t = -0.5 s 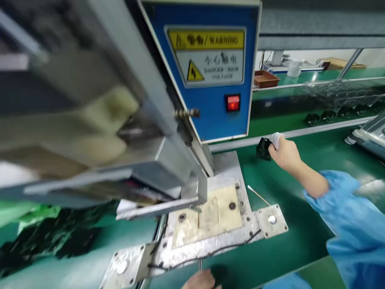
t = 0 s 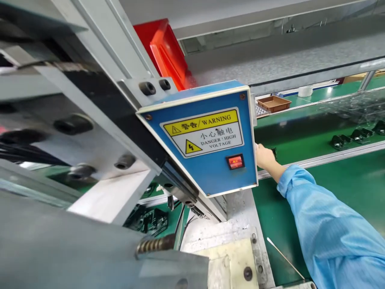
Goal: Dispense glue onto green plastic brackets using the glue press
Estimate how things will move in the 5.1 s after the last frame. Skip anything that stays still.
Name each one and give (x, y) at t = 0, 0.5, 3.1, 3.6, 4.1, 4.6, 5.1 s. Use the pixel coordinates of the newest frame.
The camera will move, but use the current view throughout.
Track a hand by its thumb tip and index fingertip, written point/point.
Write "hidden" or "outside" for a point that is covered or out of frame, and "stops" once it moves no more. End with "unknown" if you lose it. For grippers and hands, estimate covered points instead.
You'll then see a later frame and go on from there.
white wiping cloth: (290, 189) (280, 214) hidden hidden outside outside outside
green plastic bracket: (273, 153) (280, 166) stops
green plastic bracket: hidden (273, 236) (227, 271) stops
right hand: (253, 154)/(256, 150) (274, 231)/(276, 227) unknown

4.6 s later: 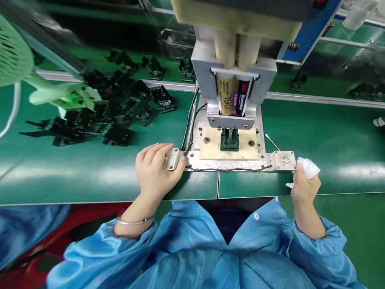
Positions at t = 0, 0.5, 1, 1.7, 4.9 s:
left hand: (182, 160)/(176, 147) (182, 158)/(174, 147) (182, 158)/(175, 147) (224, 155)/(211, 123) unknown

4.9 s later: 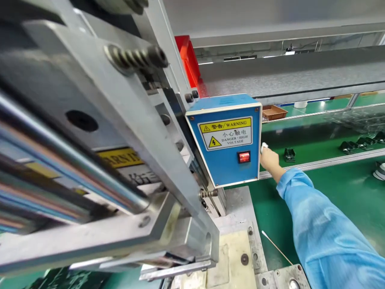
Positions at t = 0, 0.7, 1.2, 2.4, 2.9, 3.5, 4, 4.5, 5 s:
white wiping cloth: hidden (285, 285) outside (296, 164) (286, 150) hidden hidden outside outside
green plastic bracket: hidden outside outside (222, 266) stops

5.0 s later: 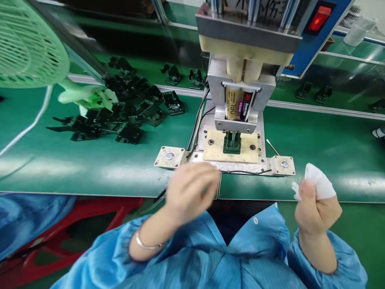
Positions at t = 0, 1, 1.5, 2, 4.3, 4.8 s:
white wiping cloth: (319, 182) (301, 169) (302, 170) hidden (300, 82) (295, 103)
green plastic bracket: (232, 143) (232, 143) (233, 141) (226, 168) (296, 80) (296, 86)
left hand: (214, 180)/(219, 179) (171, 154)/(168, 146) (235, 150)/(230, 129) (236, 174)/(232, 157) unknown
right hand: (303, 179)/(297, 175) (296, 168)/(294, 159) (296, 168)/(295, 162) unknown

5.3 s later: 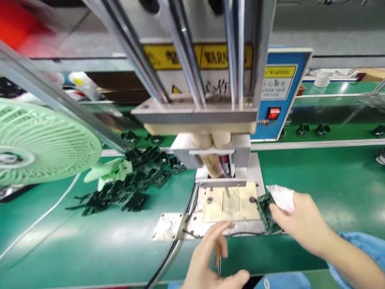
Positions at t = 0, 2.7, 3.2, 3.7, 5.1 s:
white wiping cloth: (282, 197) (300, 210) (304, 216) (304, 218) (307, 217)
green plastic bracket: (268, 213) (231, 199) stops
right hand: (273, 202)/(278, 213) (287, 208)/(289, 198) (290, 211)/(293, 202) (290, 213)/(295, 204) (290, 213)/(292, 204)

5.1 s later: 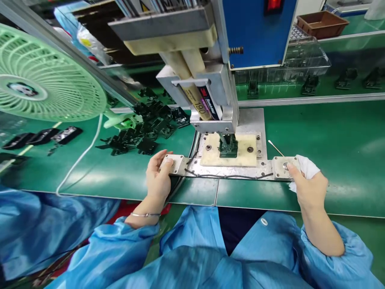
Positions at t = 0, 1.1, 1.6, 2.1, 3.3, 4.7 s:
white wiping cloth: (307, 169) (311, 168) (219, 220) hidden (257, 185) (276, 160)
green plastic bracket: (228, 146) (216, 181) (198, 247) (203, 218) (234, 182) hidden
right hand: (288, 162)/(292, 158) (295, 164)/(302, 158) (180, 276)/(227, 239) unknown

